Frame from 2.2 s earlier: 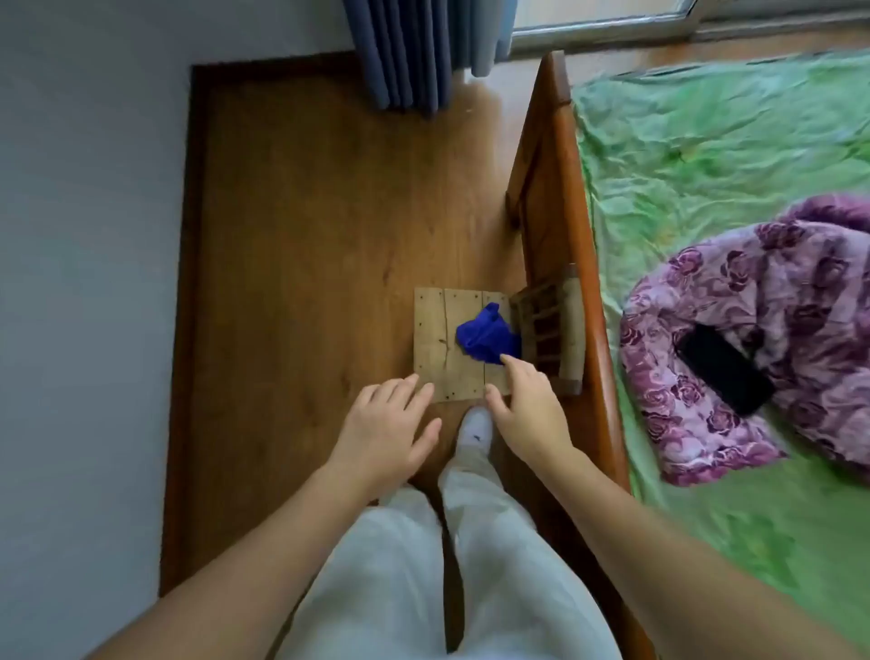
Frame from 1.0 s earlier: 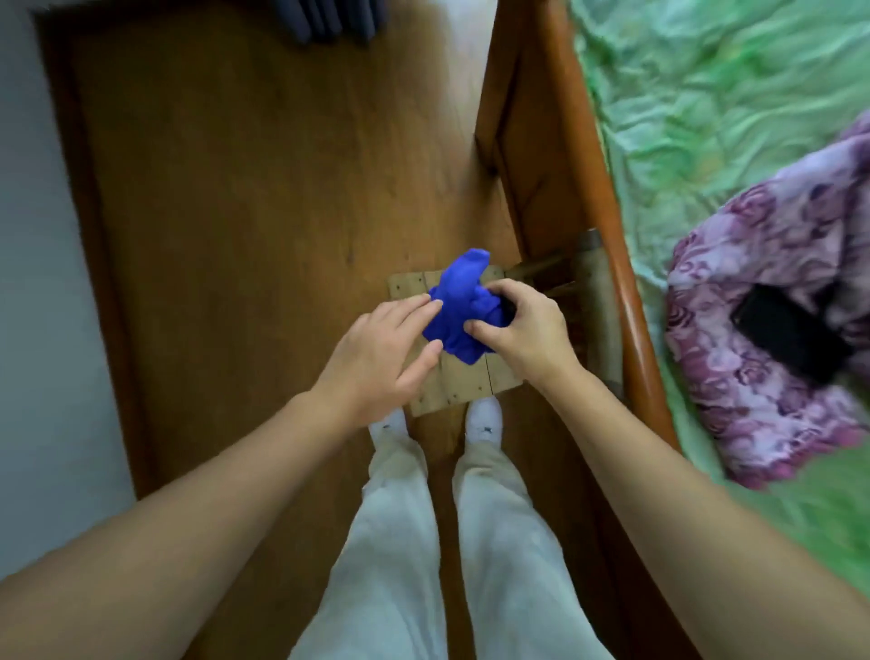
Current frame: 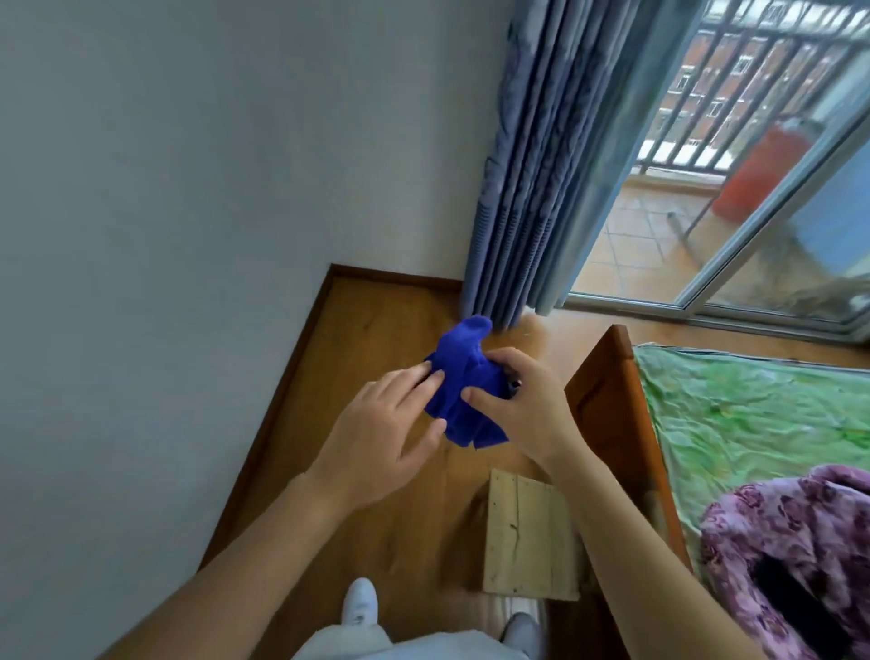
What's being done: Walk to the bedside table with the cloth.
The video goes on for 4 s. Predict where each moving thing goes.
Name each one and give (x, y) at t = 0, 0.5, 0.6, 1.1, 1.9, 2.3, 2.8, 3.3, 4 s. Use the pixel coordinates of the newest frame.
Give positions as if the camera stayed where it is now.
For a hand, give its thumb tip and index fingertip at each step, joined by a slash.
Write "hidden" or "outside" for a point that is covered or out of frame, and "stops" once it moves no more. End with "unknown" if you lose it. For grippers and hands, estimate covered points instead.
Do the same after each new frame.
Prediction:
blue cloth: (469, 384) (350, 345) (364, 337) (443, 271) (539, 154) (624, 153) (720, 146) (816, 160) outside
left hand: (442, 415)/(442, 374) (307, 364)/(318, 329) (320, 354)/(330, 318) (414, 262)/(422, 245) (519, 143)/(529, 136) (605, 140)/(621, 138) (706, 130)/(716, 137) (796, 147)/(809, 153) outside
right hand: (463, 393)/(475, 359) (337, 345)/(353, 314) (352, 337)/(367, 305) (439, 265)/(452, 250) (536, 148)/(547, 144) (622, 150)/(636, 148) (718, 141)/(733, 143) (813, 158)/(828, 160) outside

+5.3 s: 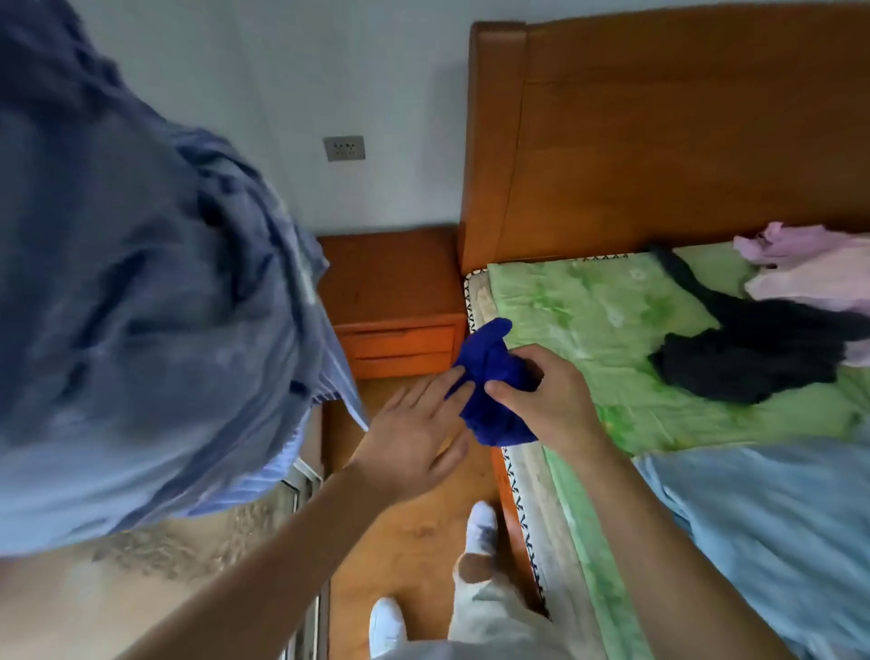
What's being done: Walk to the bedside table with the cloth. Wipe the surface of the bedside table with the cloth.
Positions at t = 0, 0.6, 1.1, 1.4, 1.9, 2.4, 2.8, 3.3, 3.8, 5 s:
blue cloth: (493, 384) (519, 252) (468, 216) (427, 189) (401, 232) (398, 279) (401, 288) (401, 290) (401, 293) (368, 278)
left hand: (464, 431)/(466, 387) (512, 269)/(500, 261) (455, 230)/(454, 216) (410, 197)/(412, 192) (388, 238)/(389, 238) (379, 286)/(377, 283) (376, 298)/(374, 290) (377, 298)/(373, 290) (379, 301)/(375, 294) (347, 309)/(342, 301)
right hand: (490, 386)/(500, 366) (515, 255)/(522, 241) (466, 214)/(472, 206) (423, 188)/(431, 182) (399, 233)/(404, 227) (396, 283)/(398, 270) (393, 294)/(399, 283) (392, 295)/(399, 282) (392, 297)/(397, 284) (356, 287)/(355, 272)

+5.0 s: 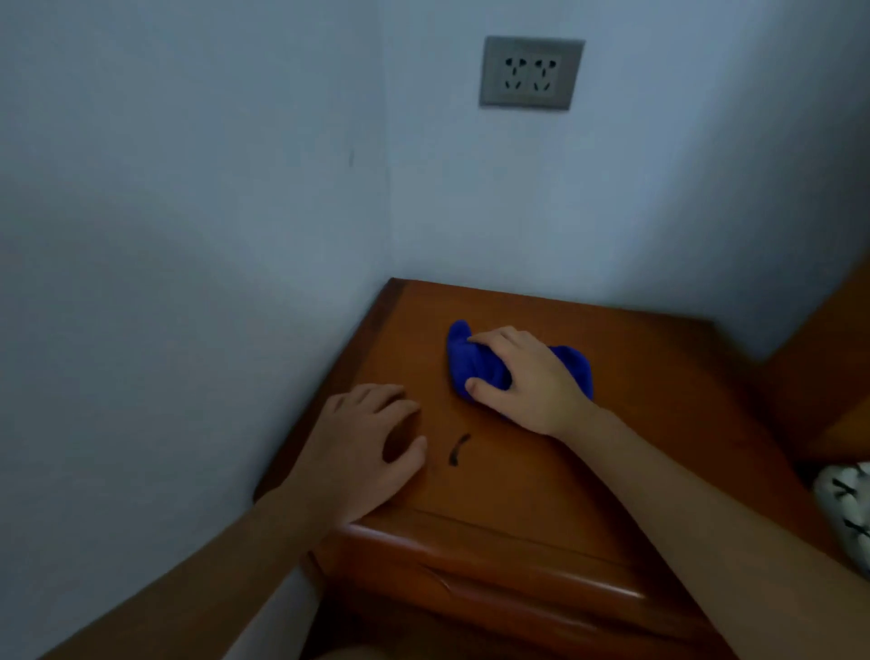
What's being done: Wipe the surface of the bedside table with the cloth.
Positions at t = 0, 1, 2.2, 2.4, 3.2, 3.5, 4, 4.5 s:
blue cloth: (503, 365) (430, 312) (486, 314) (472, 339) (502, 341) (539, 303) (537, 330) (546, 331)
right hand: (467, 379)/(472, 339) (406, 325)/(407, 299) (449, 326)/(457, 299) (445, 360)/(441, 326) (473, 359)/(473, 324) (500, 301)/(516, 284) (505, 345)/(510, 313) (510, 349)/(515, 316)

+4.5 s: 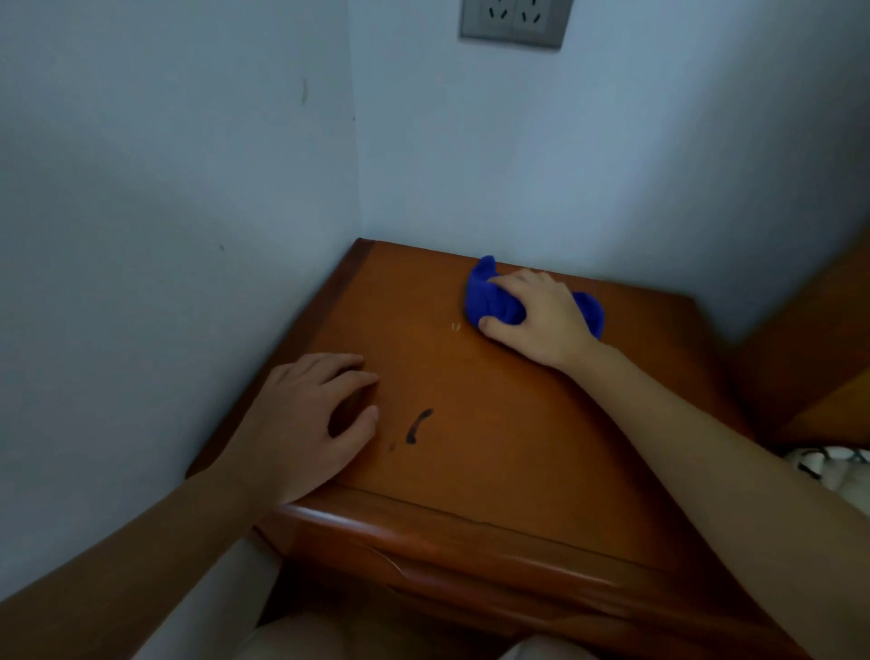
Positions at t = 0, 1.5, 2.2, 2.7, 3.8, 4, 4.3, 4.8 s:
blue cloth: (521, 302) (637, 299) (667, 298) (644, 347) (646, 304) (645, 309) (654, 377) (661, 372)
right hand: (481, 320)/(489, 284) (591, 295)/(612, 276) (624, 291)/(644, 299) (603, 354)/(622, 321) (604, 303)/(625, 291) (607, 312)/(628, 287) (625, 392)/(630, 349) (634, 386)/(640, 343)

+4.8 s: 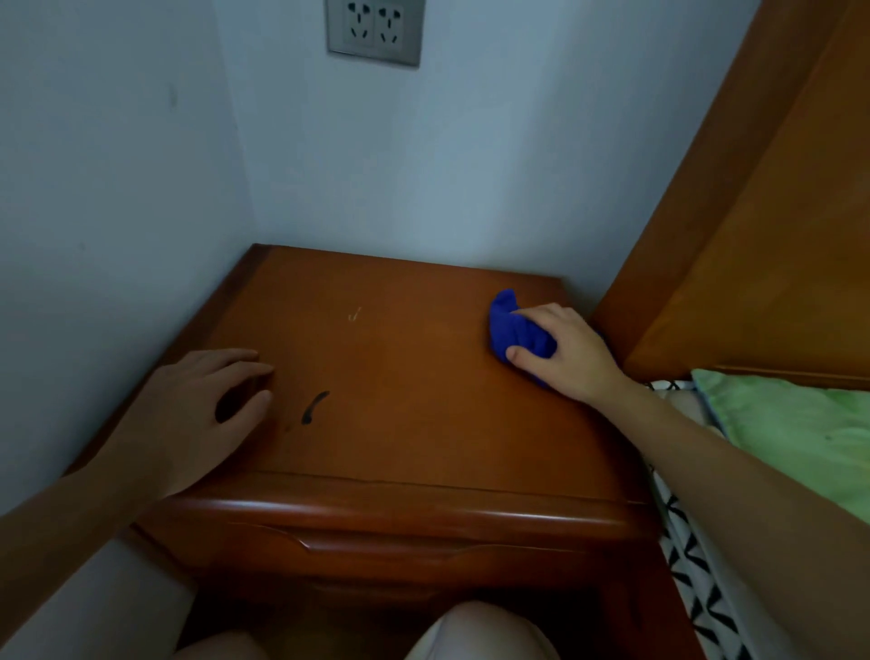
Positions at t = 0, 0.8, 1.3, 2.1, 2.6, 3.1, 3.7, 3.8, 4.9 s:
blue cloth: (530, 336) (521, 350) (519, 400) (526, 303) (517, 344) (500, 363) (473, 378) (471, 377) (460, 355)
left hand: (267, 393)/(271, 372) (269, 396)/(272, 374) (345, 422)/(342, 390) (374, 437)/(378, 402) stops
right hand: (508, 349)/(515, 315) (489, 358)/(500, 324) (504, 432)/(494, 385) (497, 314)/(495, 288) (486, 318)/(489, 298) (471, 349)/(470, 321) (442, 380)/(436, 340) (441, 373)/(437, 339) (436, 344)/(432, 316)

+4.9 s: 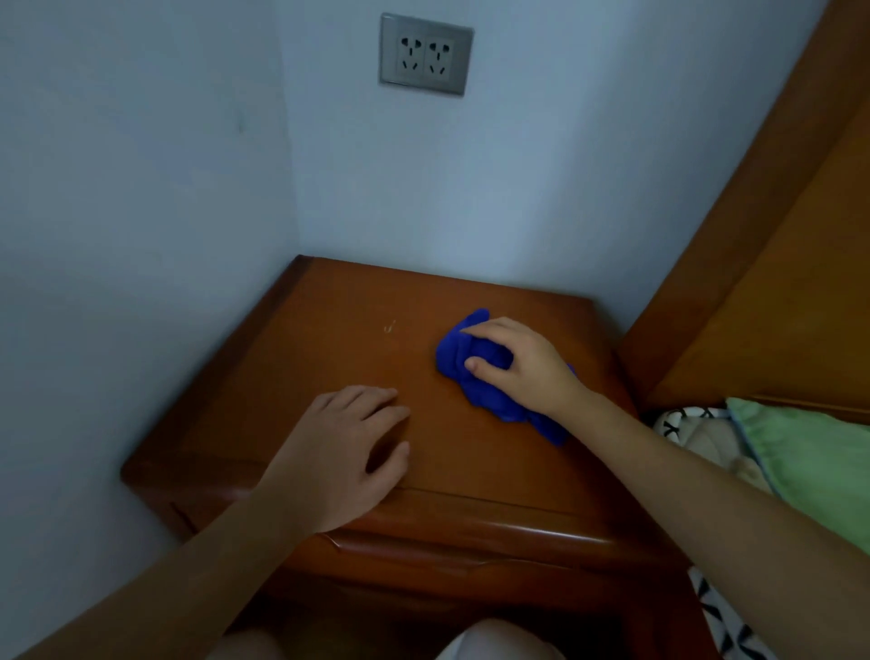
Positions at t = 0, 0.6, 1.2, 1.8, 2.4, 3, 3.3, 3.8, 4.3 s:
blue cloth: (491, 370) (564, 362) (585, 424) (592, 464) (574, 478) (527, 468) (534, 417) (498, 350) (484, 393)
right hand: (468, 358)/(465, 331) (538, 340)/(538, 319) (554, 402)/(554, 366) (555, 445)/(560, 394) (535, 460)/(543, 403) (489, 465)/(497, 401) (500, 407)/(508, 361) (463, 340)/(478, 309) (450, 380)/(462, 339)

